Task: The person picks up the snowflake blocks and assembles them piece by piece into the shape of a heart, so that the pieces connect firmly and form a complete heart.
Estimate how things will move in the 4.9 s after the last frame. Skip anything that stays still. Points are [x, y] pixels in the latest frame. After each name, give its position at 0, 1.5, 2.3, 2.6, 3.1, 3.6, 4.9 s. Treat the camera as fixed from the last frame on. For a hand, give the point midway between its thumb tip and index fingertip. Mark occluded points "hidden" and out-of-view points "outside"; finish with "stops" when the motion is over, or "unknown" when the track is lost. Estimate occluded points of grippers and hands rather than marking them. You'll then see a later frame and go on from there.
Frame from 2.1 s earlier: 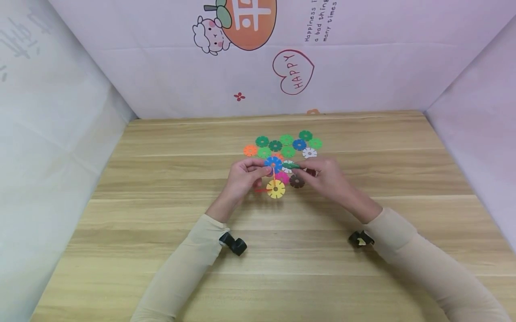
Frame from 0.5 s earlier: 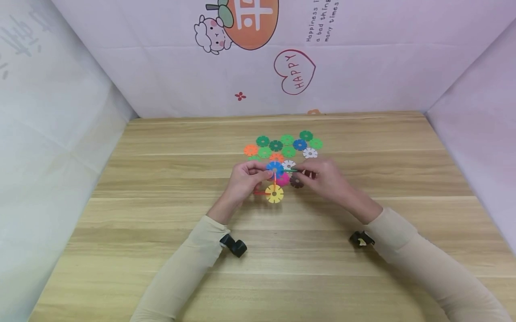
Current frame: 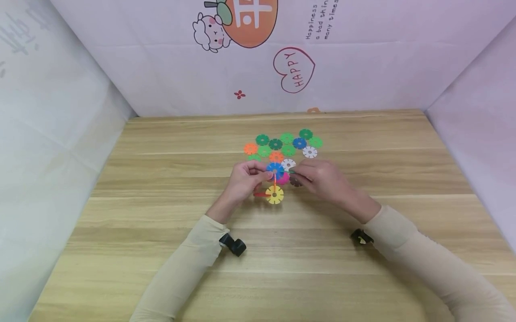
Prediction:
dark green snowflake block: [290, 173] [283, 173] [277, 170] stops
brown snowflake block: [296, 180] [296, 180] [296, 179] [298, 179] [293, 177] [290, 164] [288, 166]

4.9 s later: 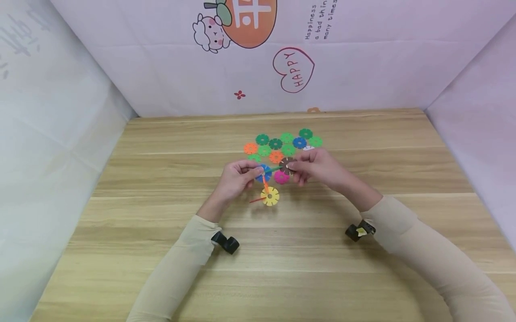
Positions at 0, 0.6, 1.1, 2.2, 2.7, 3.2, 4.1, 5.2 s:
linked red, yellow, orange and blue snowflake blocks: [266, 185] [265, 185] [264, 186] [258, 182] [259, 182] [260, 182] [262, 183] [254, 184]
brown snowflake block: [288, 165] [284, 169] [284, 169] [275, 164] [276, 164] [276, 163] [275, 161] [274, 169]
white snowflake block: [288, 164] [288, 164] [288, 164] [288, 164] [289, 166] [295, 171] [291, 165] [283, 178]
right hand: [295, 170] [292, 174] [290, 174] [297, 165] [294, 166] [302, 174] [298, 170] [292, 182]

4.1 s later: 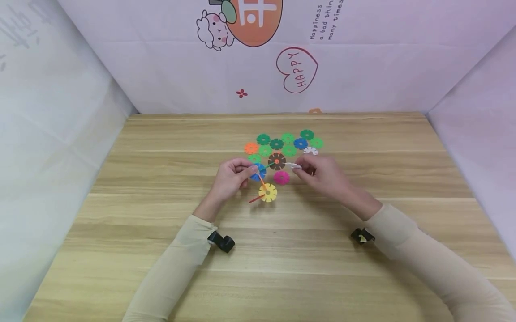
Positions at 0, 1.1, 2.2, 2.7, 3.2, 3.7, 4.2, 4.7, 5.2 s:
linked red, yellow, orange and blue snowflake blocks: [263, 182] [255, 184] [254, 191] [254, 192] [252, 190] [254, 186] [252, 187] [251, 187] [247, 181]
dark green snowflake block: [268, 165] [266, 171] [271, 183] [271, 186] [268, 183] [265, 173] [261, 173] [261, 172] [260, 168]
brown snowflake block: [277, 161] [276, 170] [280, 186] [280, 189] [278, 185] [276, 172] [272, 170] stops
white snowflake block: [293, 165] [286, 179] [285, 201] [284, 204] [283, 199] [285, 180] [281, 176] stops
right hand: [299, 171] [293, 183] [288, 195] [288, 200] [286, 195] [296, 187] [292, 184] [292, 185] [286, 183]

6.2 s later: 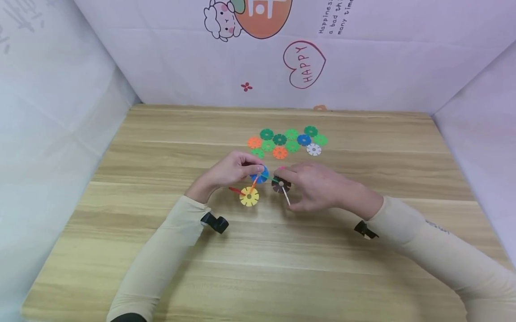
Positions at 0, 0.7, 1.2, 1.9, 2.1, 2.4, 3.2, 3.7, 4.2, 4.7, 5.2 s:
linked red, yellow, orange and blue snowflake blocks: [254, 184] [254, 179] [251, 177] [271, 161] [282, 152] [292, 138] [294, 131] [296, 129] [299, 122] [290, 126] [289, 124]
dark green snowflake block: [272, 179] [272, 174] [269, 176] [289, 162] [299, 153] [309, 144] [310, 137] [312, 136] [314, 132] [307, 135] [304, 135]
brown snowflake block: [281, 183] [281, 180] [277, 183] [296, 171] [304, 163] [312, 154] [312, 147] [314, 147] [312, 144] [306, 146] [303, 147]
white snowflake block: [287, 197] [284, 194] [279, 196] [295, 184] [302, 176] [308, 165] [307, 159] [308, 158] [305, 154] [298, 158] [296, 158]
left hand: [270, 170] [269, 165] [268, 163] [250, 153] [254, 161] [272, 172] [292, 176] [291, 179] [292, 175] stops
right hand: [286, 192] [283, 192] [288, 188] [303, 177] [310, 170] [318, 161] [318, 154] [319, 153] [317, 150] [311, 154] [308, 155]

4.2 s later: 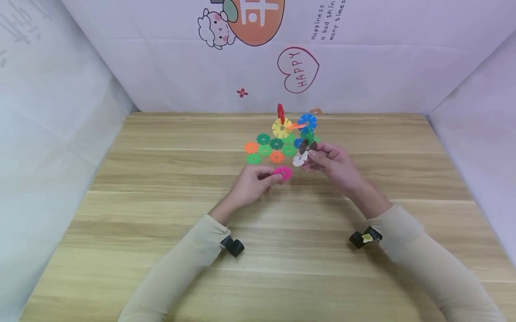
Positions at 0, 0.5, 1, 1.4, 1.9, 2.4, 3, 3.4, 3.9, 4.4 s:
linked red, yellow, orange and blue snowflake blocks: [293, 126] [285, 130] [283, 129] [279, 134] [281, 131] [281, 131] [286, 125] [286, 125] [272, 120] [270, 122]
dark green snowflake block: [309, 136] [301, 139] [299, 139] [294, 142] [295, 140] [296, 141] [301, 133] [301, 133] [289, 129] [287, 129]
brown snowflake block: [306, 148] [300, 150] [298, 151] [296, 153] [296, 152] [296, 153] [297, 145] [298, 145] [291, 141] [290, 140]
white snowflake block: [300, 158] [293, 162] [291, 162] [290, 165] [289, 163] [289, 163] [291, 157] [292, 157] [285, 152] [286, 152]
pink snowflake block: [282, 174] [283, 174] [282, 174] [280, 176] [280, 174] [281, 173] [282, 164] [283, 164] [279, 163] [280, 162]
left hand: [288, 179] [287, 178] [287, 178] [286, 179] [286, 177] [287, 175] [288, 169] [290, 168] [284, 166] [285, 166]
right hand: [312, 154] [306, 158] [303, 159] [301, 161] [301, 160] [299, 160] [301, 153] [302, 153] [296, 156] [287, 169]

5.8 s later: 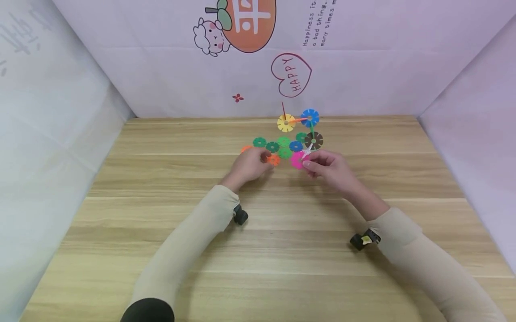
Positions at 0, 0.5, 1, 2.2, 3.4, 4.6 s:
linked red, yellow, orange and blue snowflake blocks: [298, 121] [300, 120] [293, 123] [272, 127] [278, 127] [286, 128]
dark green snowflake block: [313, 130] [316, 130] [308, 131] [287, 136] [292, 137] [302, 138]
brown snowflake block: [314, 140] [316, 141] [309, 142] [288, 146] [293, 147] [301, 148]
white snowflake block: [308, 151] [310, 151] [303, 153] [284, 157] [288, 158] [296, 158]
pink snowflake block: [300, 160] [302, 160] [296, 161] [277, 167] [280, 167] [289, 167]
orange snowflake block: [273, 159] [275, 160] [268, 168] [273, 178] [277, 178] [286, 176]
left hand: [277, 160] [279, 161] [275, 169] [278, 182] [280, 179] [256, 162]
right hand: [309, 163] [311, 164] [305, 164] [285, 172] [287, 174] [297, 173]

